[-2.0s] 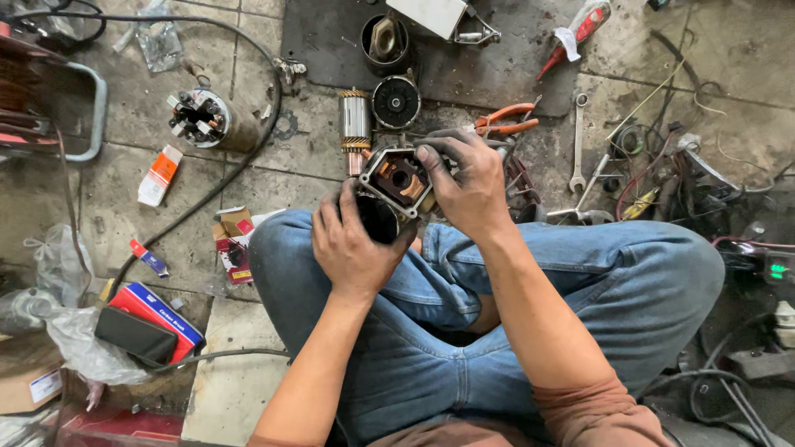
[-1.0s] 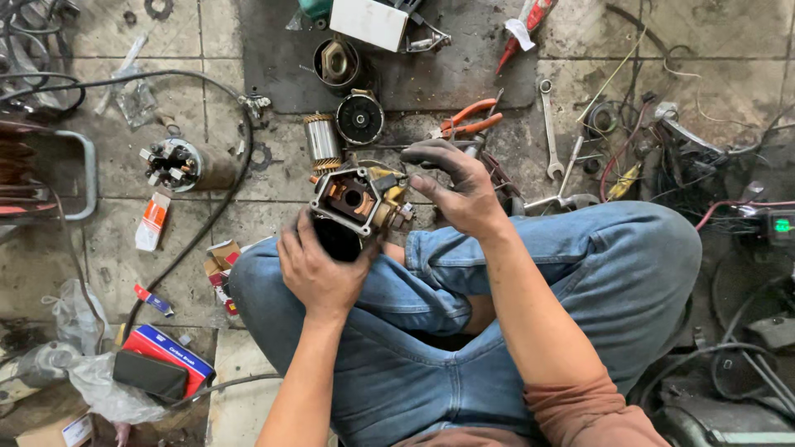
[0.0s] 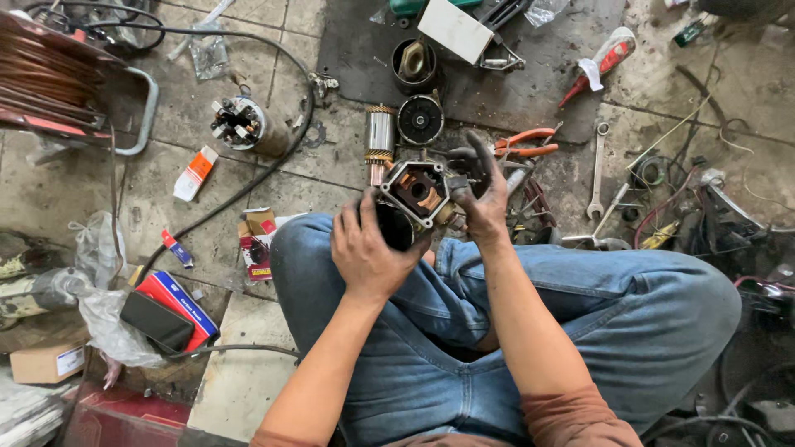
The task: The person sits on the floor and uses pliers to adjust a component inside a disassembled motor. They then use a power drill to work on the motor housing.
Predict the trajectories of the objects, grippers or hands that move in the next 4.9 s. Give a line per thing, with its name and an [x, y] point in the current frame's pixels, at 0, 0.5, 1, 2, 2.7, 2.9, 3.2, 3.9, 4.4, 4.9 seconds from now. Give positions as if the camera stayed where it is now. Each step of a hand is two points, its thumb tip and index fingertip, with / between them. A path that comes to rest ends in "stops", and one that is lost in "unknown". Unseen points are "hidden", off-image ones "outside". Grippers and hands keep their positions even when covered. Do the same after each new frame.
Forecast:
starter motor housing with open solenoid: [407, 206] [404, 208] [416, 196] [428, 168] [428, 168] [428, 168] [428, 168] [428, 168] [419, 168] [427, 166]
left hand: [434, 231]/[368, 189] [427, 240]/[356, 190] [443, 264]/[364, 222] [200, 21]/outside outside outside outside [353, 120]/[350, 94] [360, 174]/[369, 158] [361, 191]/[366, 179]
right hand: [457, 191]/[472, 134] [535, 190]/[505, 188] [469, 199]/[448, 184] [528, 239]/[524, 237] [466, 279]/[475, 268] [469, 277]/[477, 267] [468, 278]/[473, 267] [476, 231]/[492, 199] [443, 186]/[466, 134] [458, 176]/[469, 124]

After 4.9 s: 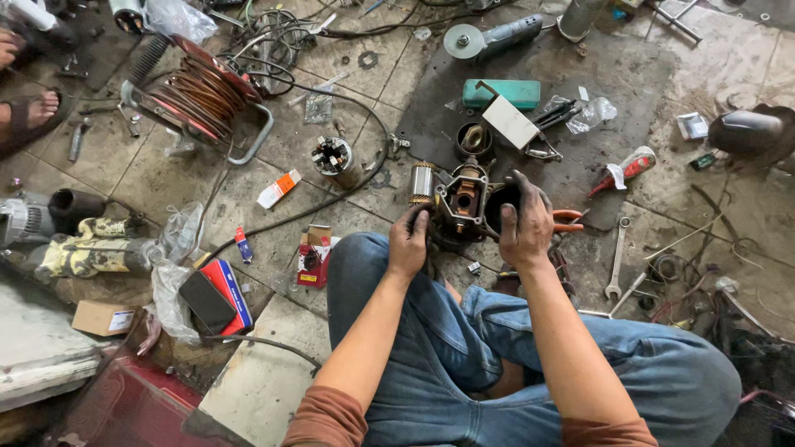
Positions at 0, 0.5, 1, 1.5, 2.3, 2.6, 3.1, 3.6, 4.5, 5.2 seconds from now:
green power drill: hidden outside outside outside outside outside [568, 206] outside [664, 353] [561, 304]
left hand: [426, 210]/[429, 204] [399, 187]/[408, 179] [312, 65]/[314, 74] [307, 48]/[265, 23] [252, 17]/[234, 2] outside [300, 102]/[226, 70] [594, 228]/[639, 223] [545, 259]/[513, 213] [469, 224]/[511, 223]
right hand: [505, 204]/[518, 172] [502, 199]/[517, 165] [498, 190]/[512, 161] [492, 178]/[508, 151] [493, 183]/[508, 148] [505, 194]/[517, 158] [633, 328]/[671, 151] outside [653, 392]/[712, 327] [552, 341]/[597, 256]

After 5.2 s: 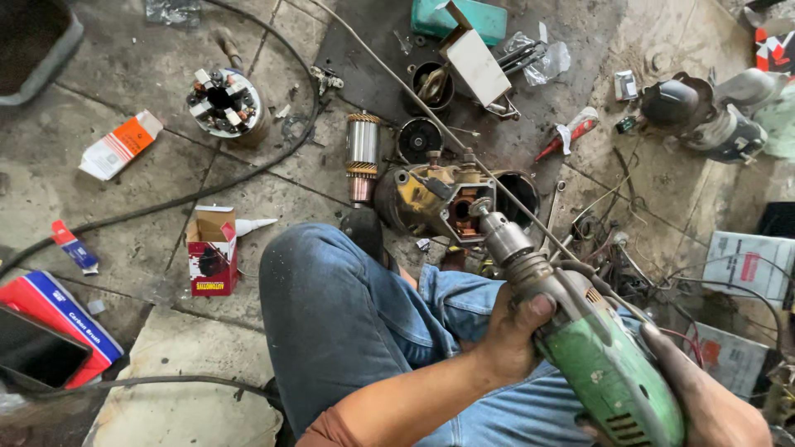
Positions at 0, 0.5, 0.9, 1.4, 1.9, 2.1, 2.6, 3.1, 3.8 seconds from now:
green power drill: [581, 341] [572, 332] [575, 321] [578, 320] [569, 318] [568, 318] [570, 316] [576, 311] [583, 308]
left hand: [539, 302]/[574, 284] [507, 293]/[559, 280] [498, 287]/[559, 269] [491, 281]/[553, 267] [481, 276]/[548, 265] [479, 277]/[547, 264] [477, 276]/[542, 263] [481, 273]/[550, 266] [492, 272]/[554, 268]
right hand: [604, 413]/[666, 323] [614, 417]/[650, 324] [608, 403]/[648, 297] [628, 404]/[652, 296] [634, 396]/[645, 290] [633, 395]/[642, 287] [640, 384]/[646, 283] [627, 376]/[649, 282] [644, 377]/[659, 286]

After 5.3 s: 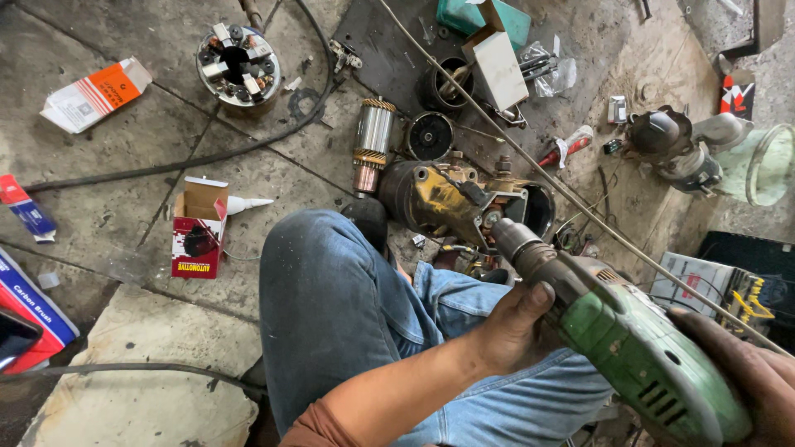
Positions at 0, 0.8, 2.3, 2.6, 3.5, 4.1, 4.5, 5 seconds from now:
starter motor housing with open solenoid: [467, 202] [467, 202] [467, 202] [467, 202] [467, 202] [472, 202] [439, 206] [437, 194]
green power drill: [611, 325] [612, 317] [614, 327] [616, 330] [660, 343] [691, 357] [714, 357] [681, 333]
left hand: [539, 288]/[586, 281] [547, 283]/[589, 287] [543, 295]/[585, 283] [546, 293]/[586, 288] [558, 335]/[496, 278] [542, 258]/[485, 235] [471, 246]/[488, 176] [489, 214]/[518, 120]
right hand: [650, 392]/[686, 307] [643, 400]/[683, 309] [654, 403]/[681, 311] [655, 410]/[686, 311] [644, 386]/[731, 367] [663, 395]/[718, 375] [699, 399]/[746, 363] [669, 381]/[725, 343]

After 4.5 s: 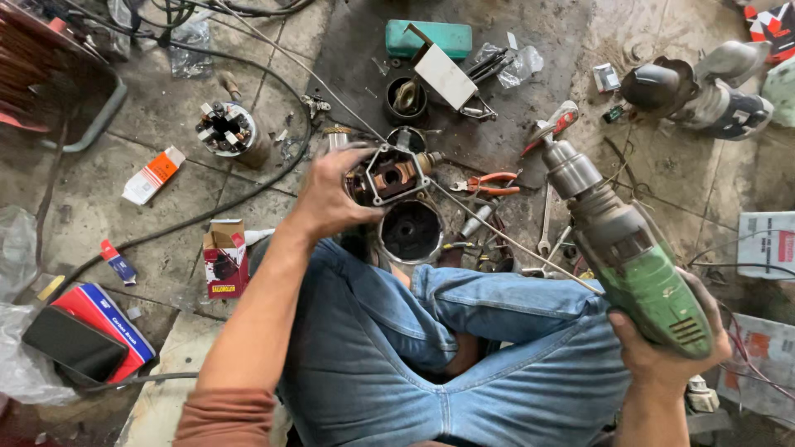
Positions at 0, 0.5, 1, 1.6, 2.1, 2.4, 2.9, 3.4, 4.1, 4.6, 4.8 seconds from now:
starter motor housing with open solenoid: [397, 199] [388, 187] [385, 183] stops
green power drill: [634, 267] [594, 250] [577, 244] [547, 204] [545, 184] [542, 184] [516, 184] [506, 183] [514, 178] [526, 166] [527, 160]
left hand: [381, 211]/[375, 149] [383, 179]/[393, 100] [382, 223]/[356, 152] [472, 181]/[515, 184] [460, 173]/[490, 171] [450, 175]/[482, 181] [437, 175]/[473, 168] [424, 172]/[465, 171] [425, 171]/[470, 164] [439, 165]/[476, 166] [443, 162]/[480, 162]
right hand: [615, 310]/[681, 269] [583, 298]/[647, 251] [570, 290]/[626, 242] [572, 272]/[597, 206] [614, 251]/[647, 180] [608, 253]/[639, 178] [575, 252]/[596, 168] [570, 253]/[593, 164] [577, 250]/[590, 162] [593, 240]/[612, 165] [594, 240]/[616, 168]

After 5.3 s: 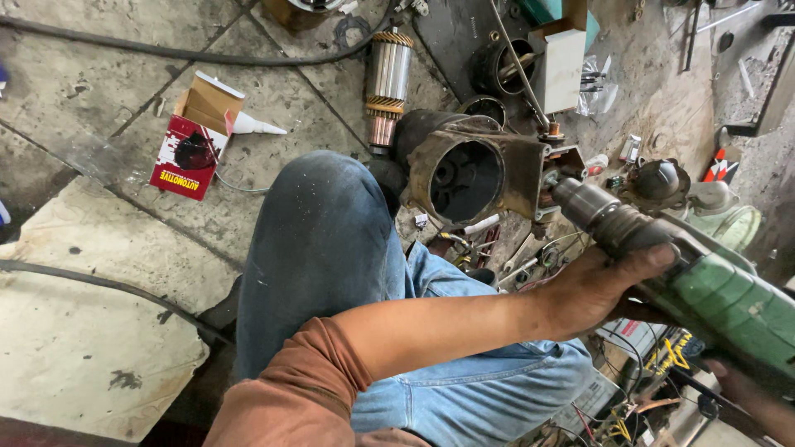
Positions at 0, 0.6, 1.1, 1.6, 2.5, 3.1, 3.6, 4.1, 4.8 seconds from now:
green power drill: [703, 281] [709, 277] [708, 279] [700, 285] [699, 290] [701, 284] [702, 286] [703, 288] [635, 353]
left hand: [663, 257]/[675, 270] [669, 254]/[682, 264] [667, 255]/[682, 266] [659, 260]/[674, 273] [655, 262]/[675, 270] [657, 256]/[677, 267] [657, 256]/[681, 267] [658, 263]/[684, 262] [659, 384]/[653, 333]
right hand: [683, 363]/[740, 315] [688, 363]/[743, 314] [688, 362]/[744, 313] [688, 363]/[742, 316] [686, 380]/[739, 331] [686, 375]/[738, 324] [688, 372]/[741, 321] [689, 373]/[741, 323] [623, 405]/[643, 343]

